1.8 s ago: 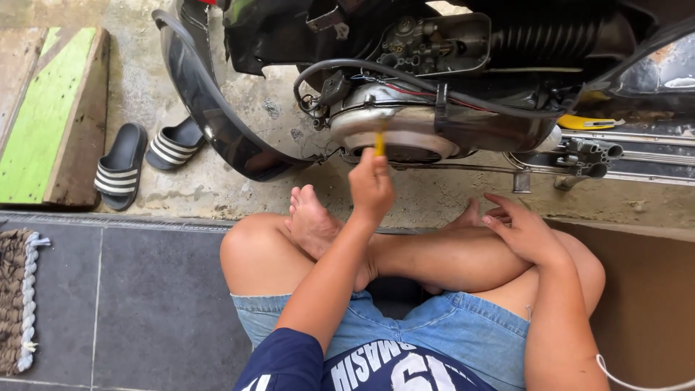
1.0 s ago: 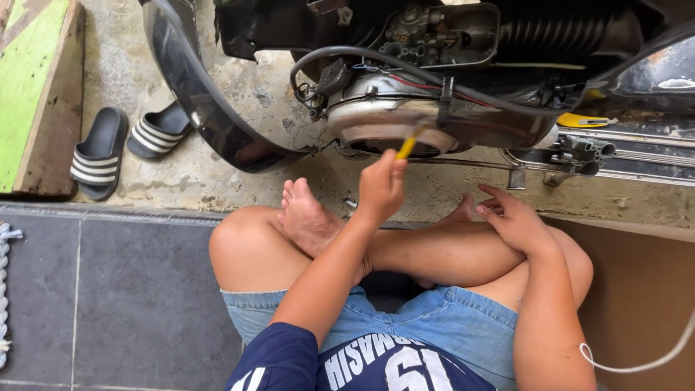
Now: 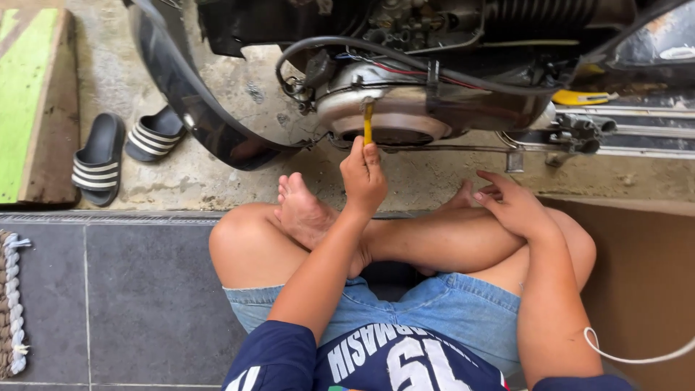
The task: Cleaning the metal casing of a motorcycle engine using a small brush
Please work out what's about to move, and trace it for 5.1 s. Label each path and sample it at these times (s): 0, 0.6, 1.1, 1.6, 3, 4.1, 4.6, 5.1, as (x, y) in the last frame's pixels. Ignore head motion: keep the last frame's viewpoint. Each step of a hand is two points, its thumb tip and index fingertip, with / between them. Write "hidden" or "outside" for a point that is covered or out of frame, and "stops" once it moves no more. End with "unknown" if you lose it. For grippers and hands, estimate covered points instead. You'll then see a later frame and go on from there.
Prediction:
small yellow-handled wire brush: (368, 129) (388, 128) (410, 135) (391, 132) (371, 131) (399, 139) (381, 137) (345, 128)
left hand: (372, 147)/(379, 159) (389, 147)/(388, 164) (401, 152)/(403, 169) (390, 151)/(396, 168) (379, 148)/(386, 161) (386, 152)/(388, 166) (371, 149)/(380, 158) (352, 145)/(366, 154)

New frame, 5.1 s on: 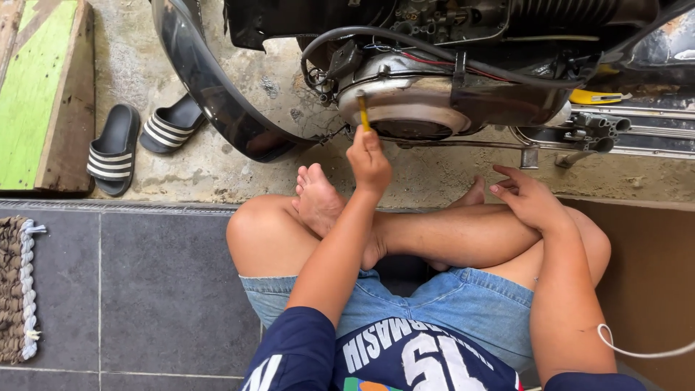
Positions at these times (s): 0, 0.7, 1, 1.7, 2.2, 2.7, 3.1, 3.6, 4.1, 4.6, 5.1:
small yellow-handled wire brush: (364, 118) (383, 124) (399, 129) (388, 122) (362, 120) (369, 117) (406, 132) (398, 125) (377, 121) (411, 127) (363, 112)
left hand: (371, 135)/(383, 146) (376, 138)/(387, 153) (390, 142)/(395, 155) (381, 137)/(391, 154) (367, 135)/(381, 148) (373, 134)/(381, 147) (396, 143)/(399, 156) (398, 140)/(401, 150) (383, 138)/(394, 147) (402, 140)/(398, 151) (368, 129)/(377, 142)

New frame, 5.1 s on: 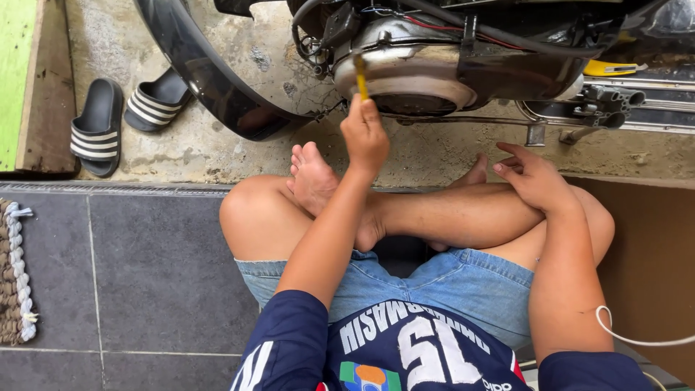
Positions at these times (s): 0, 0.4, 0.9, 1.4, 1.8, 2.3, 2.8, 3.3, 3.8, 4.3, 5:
small yellow-handled wire brush: (362, 86) (379, 103) (346, 91) (381, 102) (398, 99) (357, 93) (352, 93) (381, 99) (359, 86) (358, 86) (373, 96)
left hand: (367, 105)/(376, 118) (379, 118)/(388, 133) (362, 109)/(375, 122) (382, 121)/(391, 138) (392, 117)/(395, 131) (364, 111)/(374, 123) (363, 112)/(376, 124) (377, 116)/(381, 130) (364, 106)/(370, 122) (366, 106)/(375, 120) (377, 114)/(388, 126)

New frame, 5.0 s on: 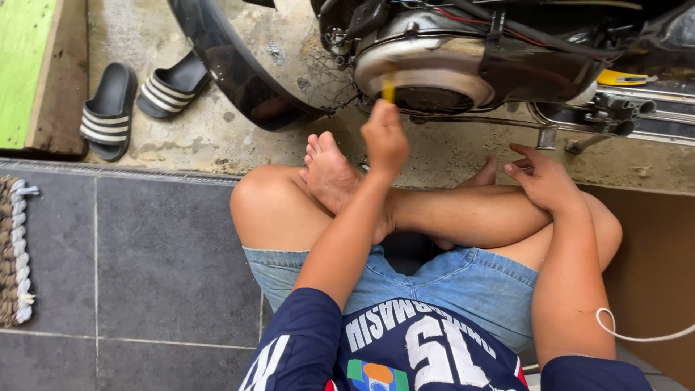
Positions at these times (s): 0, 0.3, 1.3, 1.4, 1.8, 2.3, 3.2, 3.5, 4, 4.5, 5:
small yellow-handled wire brush: (389, 89) (370, 85) (386, 84) (403, 88) (380, 89) (364, 82) (358, 68) (347, 77) (372, 81) (368, 85) (398, 80)
left hand: (393, 107)/(401, 120) (377, 103)/(386, 119) (386, 101)/(391, 114) (395, 103)/(395, 117) (370, 98)/(382, 118) (361, 88)/(332, 93) (349, 79)/(329, 80) (339, 87)/(319, 89) (360, 92)/(340, 92) (358, 95)/(338, 98) (382, 90)/(361, 93)

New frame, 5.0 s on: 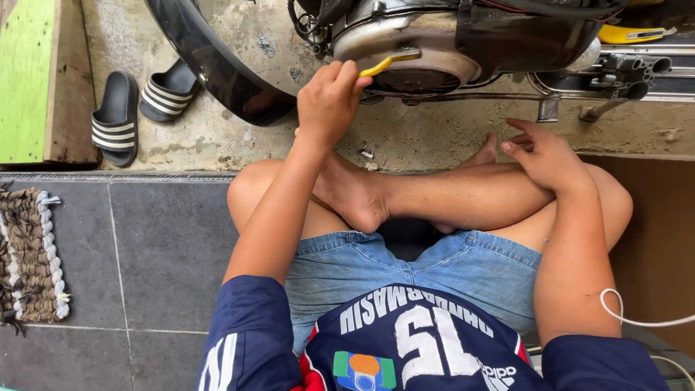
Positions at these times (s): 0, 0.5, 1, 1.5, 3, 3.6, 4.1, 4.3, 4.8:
small yellow-handled wire brush: (381, 66) (372, 70) (363, 60) (374, 73) (358, 70) (364, 64) (381, 63) (384, 66) (392, 66)
left hand: (365, 78)/(346, 83) (357, 83)/(339, 88) (349, 77)/(332, 84) (360, 85)/(341, 91) (348, 84)/(330, 91) (350, 79)/(332, 86) (365, 79)/(341, 85) (368, 78)/(344, 86) (377, 76)/(353, 82)

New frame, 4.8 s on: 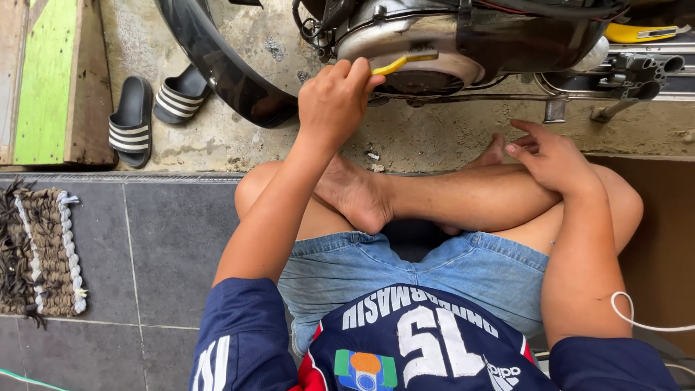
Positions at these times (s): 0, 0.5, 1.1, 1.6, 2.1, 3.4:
small yellow-handled wire brush: (395, 65) (409, 61) (412, 66) (415, 64) (418, 58) (365, 69)
left hand: (380, 75)/(356, 82) (392, 73)/(364, 79) (398, 70)/(374, 78) (390, 72)/(378, 82) (394, 70)/(380, 78) (341, 78)/(328, 88)

